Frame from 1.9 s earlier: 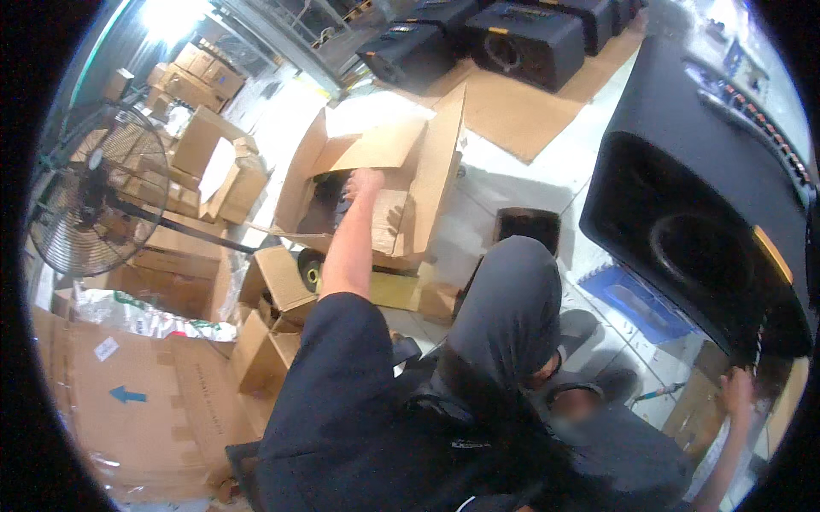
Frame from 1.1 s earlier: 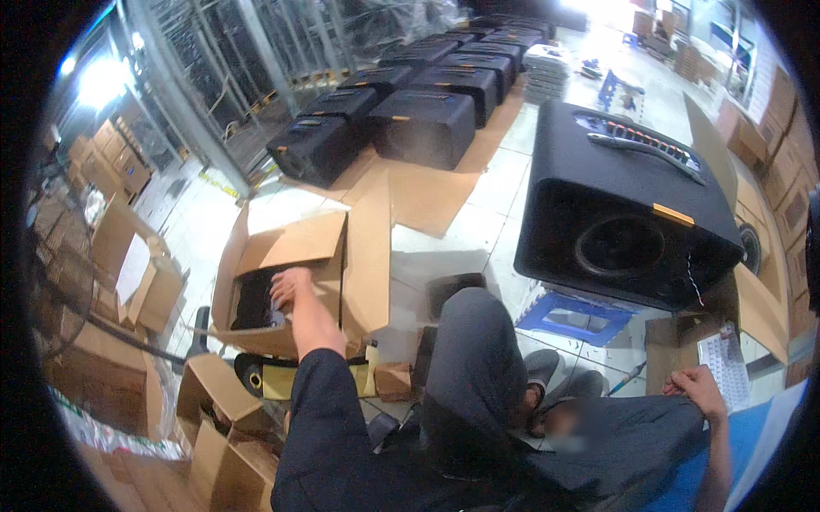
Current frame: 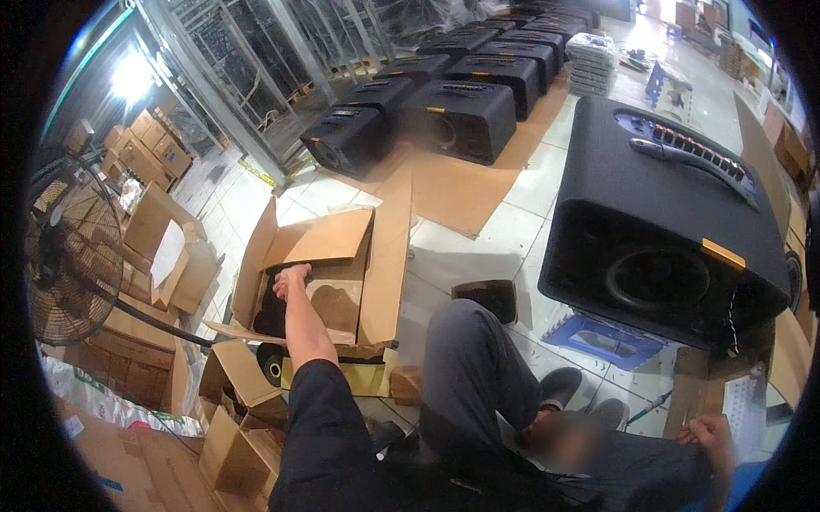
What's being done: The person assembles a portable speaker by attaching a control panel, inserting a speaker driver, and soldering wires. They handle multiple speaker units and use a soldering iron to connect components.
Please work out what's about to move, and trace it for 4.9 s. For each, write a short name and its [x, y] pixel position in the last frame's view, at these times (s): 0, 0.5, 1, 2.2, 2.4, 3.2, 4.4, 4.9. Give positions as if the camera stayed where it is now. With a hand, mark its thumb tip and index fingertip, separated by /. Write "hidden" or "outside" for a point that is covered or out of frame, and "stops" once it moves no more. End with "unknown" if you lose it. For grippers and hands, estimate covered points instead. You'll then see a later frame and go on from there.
round silver and black tweeter driver: [305, 275] [342, 185] [628, 377] [655, 349] [669, 356] [673, 362] [778, 243] [780, 251]
left hand: [310, 274]/[278, 281] [357, 206]/[336, 178] [612, 380]/[632, 343] [642, 396]/[635, 306] [661, 407]/[657, 304] [636, 436]/[651, 305] [717, 269]/[724, 235] [709, 272]/[723, 239]
right hand: [692, 423]/[684, 435] [693, 417]/[690, 422] [678, 378]/[682, 370] [643, 424]/[674, 309] [648, 421]/[675, 314] [652, 401]/[691, 324] [775, 268]/[770, 214] [778, 279]/[778, 220]

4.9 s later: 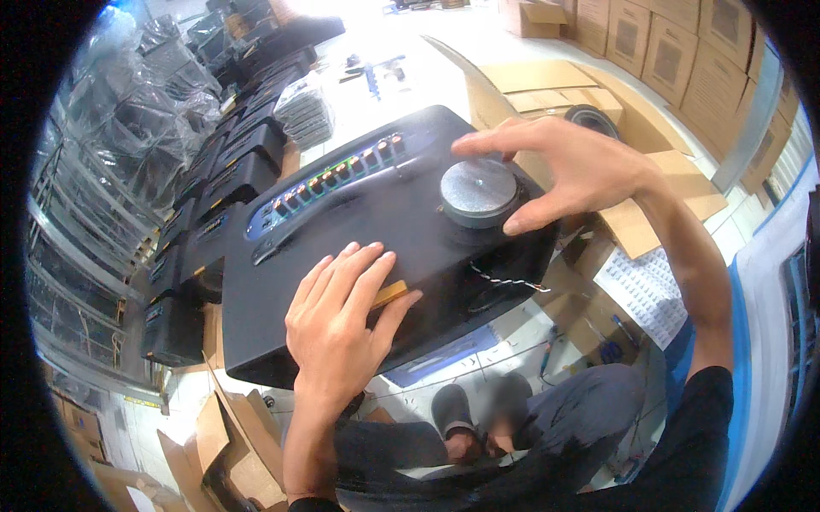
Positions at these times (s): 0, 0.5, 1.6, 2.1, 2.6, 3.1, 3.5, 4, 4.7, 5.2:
twisted black and white speaker wires: [507, 282] [510, 281] [525, 337] [507, 328] [508, 323] [517, 326] [515, 328] [521, 321] [525, 311] [514, 316]
left hand: [408, 295]/[389, 258] [404, 301]/[387, 260] [497, 340]/[516, 328] [477, 322]/[491, 315] [496, 319]/[499, 308] [495, 324]/[504, 313] [496, 326]/[504, 315] [502, 323]/[509, 312] [505, 311]/[500, 291] [498, 310]/[500, 292]
right hand: [518, 209]/[470, 147] [551, 290]/[560, 274] [537, 342]/[540, 343] [555, 343]/[559, 361] [549, 341]/[545, 335] [526, 347]/[529, 319] [529, 334]/[530, 319] [534, 327]/[531, 316] [552, 314]/[555, 309] [555, 312]/[557, 306]

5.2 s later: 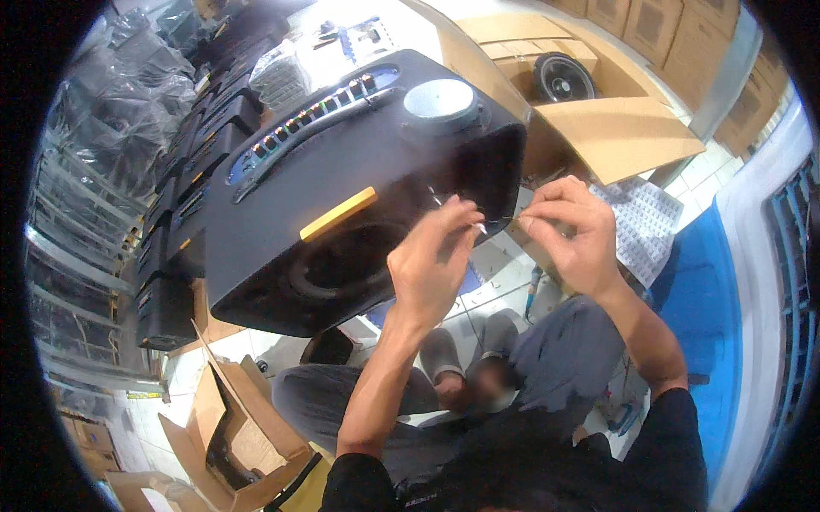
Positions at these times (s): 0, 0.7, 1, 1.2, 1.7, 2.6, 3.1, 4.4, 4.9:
twisted black and white speaker wires: [484, 227] [487, 233] [496, 218] [486, 227] [487, 229] [495, 224] [484, 217] [470, 154] [508, 145]
left hand: [471, 230]/[471, 210] [475, 243]/[482, 226] [484, 238]/[486, 220] [480, 226]/[477, 218] [475, 243]/[491, 222] [482, 216]/[483, 193] [466, 217]/[467, 199] [469, 180]/[463, 170] [497, 147]/[467, 118]
right hand: [527, 226]/[529, 221] [529, 225]/[531, 223] [521, 252]/[519, 247] [524, 247]/[523, 242] [534, 218]/[536, 213] [525, 255]/[525, 249] [544, 233]/[546, 229] [521, 176]/[506, 134] [518, 116]/[515, 111]

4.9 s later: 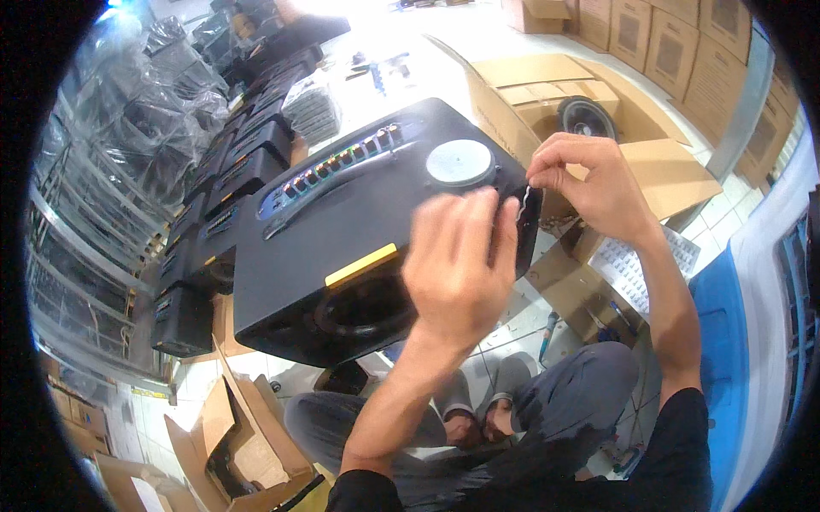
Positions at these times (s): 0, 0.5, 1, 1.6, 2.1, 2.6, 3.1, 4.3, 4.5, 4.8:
round silver and black tweeter driver: [460, 166] [461, 167] [463, 166] [476, 166] [477, 167] [482, 165] [484, 162] [490, 159] stops
twisted black and white speaker wires: [524, 205] [500, 218] [492, 220] [506, 197] [506, 193] [507, 190] [509, 181] [513, 179] [515, 180] [521, 180]
left hand: [512, 210]/[485, 183] [463, 179]/[435, 132] [486, 199]/[448, 147] [492, 205]/[455, 141] [499, 204]/[458, 138] [502, 203]/[458, 138] [501, 197]/[456, 140] [502, 195]/[464, 145] stops
right hand: [535, 176]/[532, 171] [509, 175]/[511, 175] [496, 171]/[492, 163] [509, 173]/[509, 171] [506, 172]/[510, 173] [513, 176]/[511, 171] [518, 170]/[523, 169] [527, 172]/[521, 160] [515, 174]/[515, 165] [523, 167]/[530, 168]

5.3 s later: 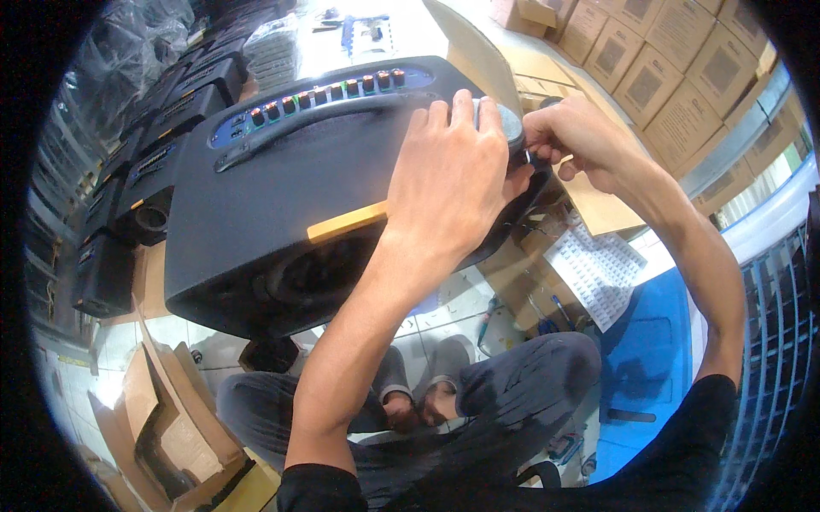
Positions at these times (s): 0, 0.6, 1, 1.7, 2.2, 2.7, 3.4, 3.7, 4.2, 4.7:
left hand: [512, 172]/[482, 116] [514, 172]/[483, 116] [512, 170]/[480, 113] [514, 161]/[481, 111] [514, 161]/[482, 111] [511, 164]/[483, 109] [508, 174]/[482, 105] stops
right hand: [524, 138]/[536, 144] [543, 155]/[530, 147] [545, 147]/[531, 141] [539, 151]/[539, 136] [538, 154]/[535, 143] [538, 159]/[539, 150] [535, 151]/[530, 140] [552, 151]/[547, 137] [524, 156]/[523, 149] [533, 156]/[530, 163]

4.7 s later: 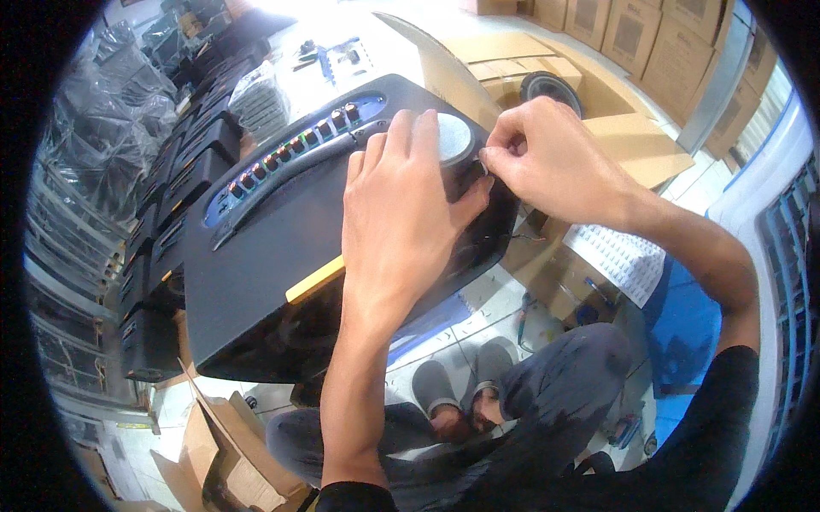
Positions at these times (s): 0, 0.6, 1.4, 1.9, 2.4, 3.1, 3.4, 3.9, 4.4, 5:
round silver and black tweeter driver: [456, 143] [459, 141] [438, 143] [429, 139] [420, 146] [428, 140] [421, 147] [426, 149] [437, 144] [447, 152]
twisted black and white speaker wires: [484, 166] [485, 165] [469, 208] [469, 208] [469, 208] [428, 236] [426, 236] [439, 233] [444, 224] [437, 221]
left hand: [473, 183]/[426, 117] [479, 181]/[428, 116] [476, 177]/[415, 114] [460, 162]/[411, 120] [407, 207]/[441, 112] [441, 168]/[425, 119] [420, 177]/[443, 117] [410, 180]/[451, 122] [453, 169]/[410, 112] [455, 188]/[449, 123]
right hand: [499, 155]/[502, 161] [505, 153]/[490, 143] [504, 138]/[487, 129] [504, 186]/[500, 166] [501, 173]/[496, 159] [465, 221]/[475, 211] [475, 222]/[481, 214] [519, 244]/[522, 225] [521, 174]/[506, 169] [496, 150]/[488, 148]

